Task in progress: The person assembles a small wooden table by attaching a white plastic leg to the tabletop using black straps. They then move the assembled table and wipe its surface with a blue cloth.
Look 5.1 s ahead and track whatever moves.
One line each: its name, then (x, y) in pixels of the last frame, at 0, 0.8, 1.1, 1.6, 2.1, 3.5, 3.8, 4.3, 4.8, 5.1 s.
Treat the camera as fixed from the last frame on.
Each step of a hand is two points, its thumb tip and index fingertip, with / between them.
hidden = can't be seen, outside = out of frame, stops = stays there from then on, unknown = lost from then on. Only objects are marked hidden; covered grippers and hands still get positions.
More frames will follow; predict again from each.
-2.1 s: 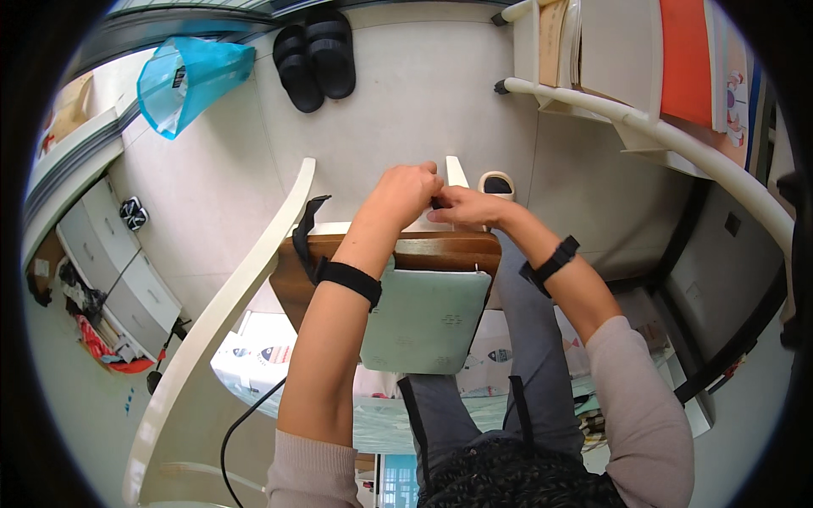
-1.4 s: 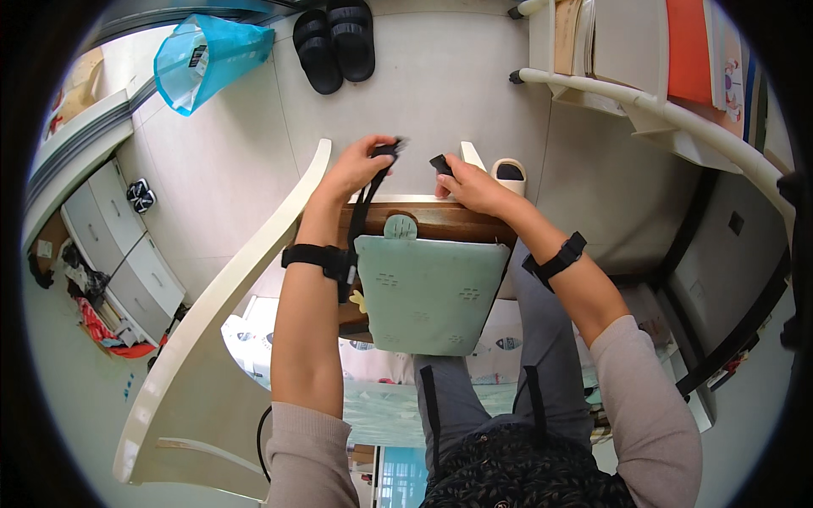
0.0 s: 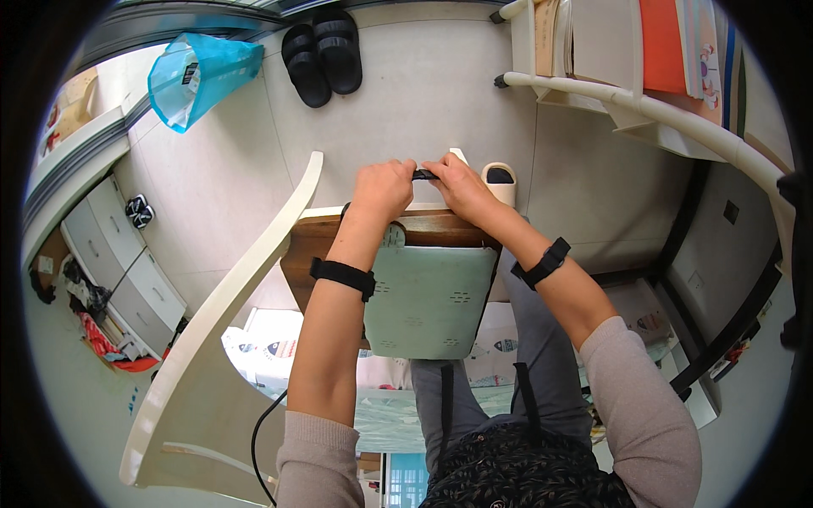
black buckle strap: (423, 174) (427, 174) (383, 194) (319, 246) (310, 235) (310, 225) stops
left hand: (402, 175)/(402, 177) (413, 174)/(415, 164) (351, 199)/(351, 170) (320, 254)/(313, 249) (331, 244)/(306, 246) (302, 236)/(289, 233) (297, 238)/(287, 233) stops
right hand: (433, 180)/(425, 168) (428, 181)/(423, 172) (430, 181)/(422, 163) (324, 228)/(320, 226) (314, 218)/(314, 219) (324, 196)/(326, 195) (314, 214)/(311, 208) (312, 213)/(314, 214) (314, 211)/(326, 210) (315, 213)/(326, 213)

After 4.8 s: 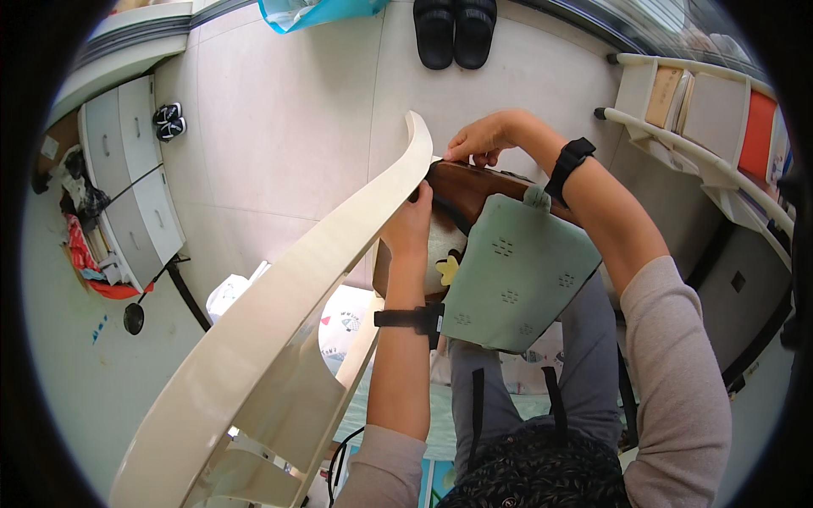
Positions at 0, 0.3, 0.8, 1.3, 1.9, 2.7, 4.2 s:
black buckle strap: (432, 171) (430, 171) (429, 171) (429, 173) (423, 195) (420, 193) (430, 201)
left hand: (421, 179)/(407, 172) (420, 181)/(405, 174) (421, 178)/(408, 170) (417, 187)/(407, 174) (427, 226)/(404, 201) (435, 243)/(418, 213) (417, 185)/(407, 186)
right hand: (448, 160)/(460, 164) (446, 162)/(455, 167) (435, 162)/(449, 159) (435, 157)/(436, 157) (436, 224)/(427, 190) (430, 238)/(425, 201) (483, 252)/(473, 228)

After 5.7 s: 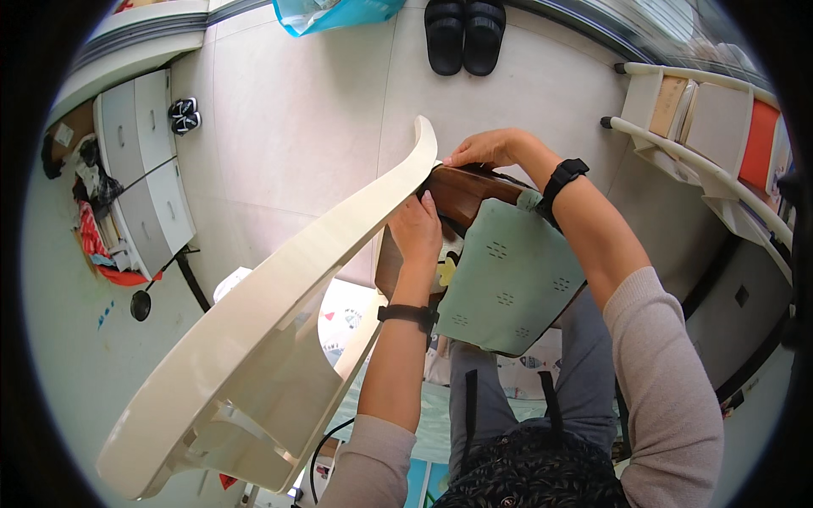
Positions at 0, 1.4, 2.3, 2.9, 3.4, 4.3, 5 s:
cream chair with wooden seat and green cushion: (386, 260) (386, 260) (386, 260) (386, 260) (386, 260) (408, 298) (390, 344)
black buckle strap: (429, 180) (448, 206) stops
left hand: (428, 190)/(410, 187) (436, 214)/(406, 189) (470, 288)/(458, 260) (480, 315)/(468, 297) (443, 348)/(429, 326) (252, 441)/(236, 413) (270, 422)/(235, 396)
right hand: (444, 164)/(448, 173) (500, 177)/(497, 158) (522, 272)/(517, 251) (508, 330)/(516, 316) (519, 350)/(535, 340) (541, 312)/(552, 304) (409, 458)/(414, 436)

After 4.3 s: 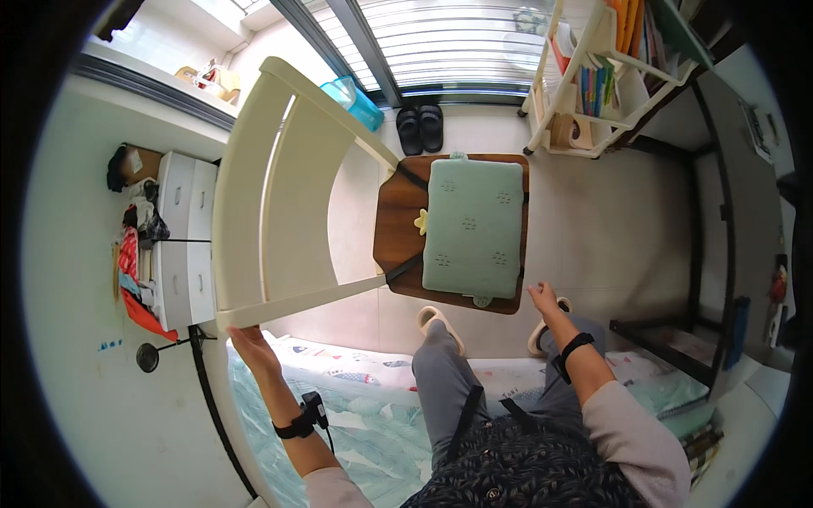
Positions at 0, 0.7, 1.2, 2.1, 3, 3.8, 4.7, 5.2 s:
cream chair with wooden seat and green cushion: (391, 229) (368, 210) (341, 203) (356, 207) (351, 189) (480, 184) (686, 199) (718, 225)
left hand: (226, 319)/(226, 299) (261, 263)/(244, 245) (246, 209)/(247, 171) (256, 161)/(272, 149) (313, 123)/(320, 125) (416, 84)/(425, 92) (661, 122)/(658, 126) (704, 155)/(704, 158)
right hand: (527, 284)/(537, 282) (385, 299)/(392, 286) (268, 288)/(291, 260) (254, 301)/(272, 259) (282, 328)/(306, 283) (396, 357)/(412, 312) (658, 335)/(661, 292) (702, 329)/(706, 297)

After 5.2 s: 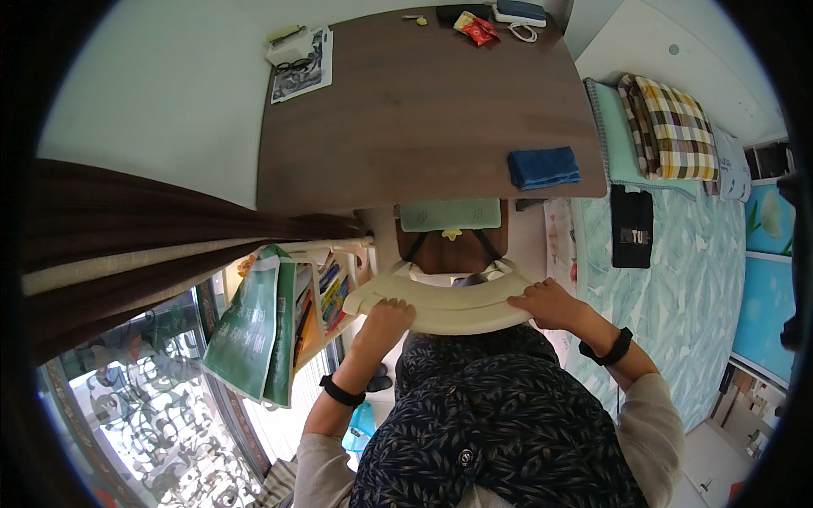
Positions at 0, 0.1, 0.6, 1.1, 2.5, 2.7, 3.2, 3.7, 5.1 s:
cream chair with wooden seat and green cushion: (450, 264) (449, 258) (444, 245) (441, 229) (449, 245) stops
folded blue cloth: (542, 168) (542, 168) (542, 168) (542, 168) (504, 92) (535, 90) (500, 77) stops
red snack packets: (480, 32) (480, 32) (480, 32) (480, 32) (480, 32) (480, 32) (482, 35) (485, 30) (378, 47)
left hand: (401, 318)/(402, 315) (399, 307)/(401, 305) (396, 267)/(400, 262) (393, 234)/(394, 235) (427, 120)/(416, 102) stops
right hand: (535, 311)/(512, 301) (533, 303)/(511, 292) (526, 260)/(507, 254) (528, 230)/(502, 222) (489, 108)/(488, 86) (509, 95)/(520, 78) (492, 42)/(496, 32) (499, 38)/(503, 33) (380, 49)/(387, 44)

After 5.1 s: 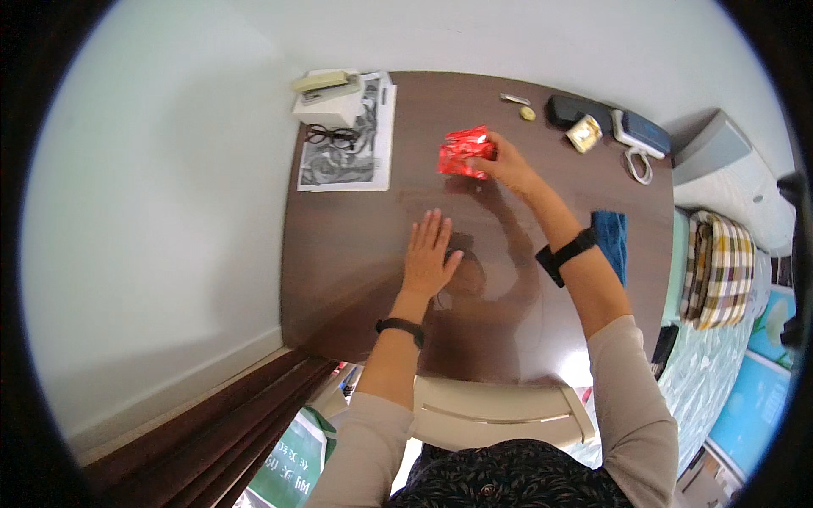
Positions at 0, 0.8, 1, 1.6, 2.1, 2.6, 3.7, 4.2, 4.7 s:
folded blue cloth: (610, 244) (610, 244) (610, 244) (610, 244) (610, 244) (610, 244) (581, 221) (645, 280) (627, 339)
red snack packets: (465, 152) (363, 128) (333, 157) (335, 142) stops
yellow snack packet: (583, 133) (583, 133) (583, 133) (583, 133) (586, 133) (380, 165) (318, 164) stops
left hand: (461, 255)/(448, 221) (426, 244)/(410, 216) (425, 244)/(410, 219) (424, 244)/(408, 217) (417, 246)/(405, 216) (421, 245)/(406, 216) (410, 243)/(400, 214) (403, 235)/(395, 209) (479, 308)/(461, 278)
right hand: (467, 158)/(475, 143) (368, 135)/(380, 118) (339, 164)/(347, 143) (354, 150)/(370, 115) (580, 137)/(613, 137) (392, 168)/(392, 153) (568, 226)/(577, 205) (633, 278)/(646, 259) (609, 347)/(623, 329)

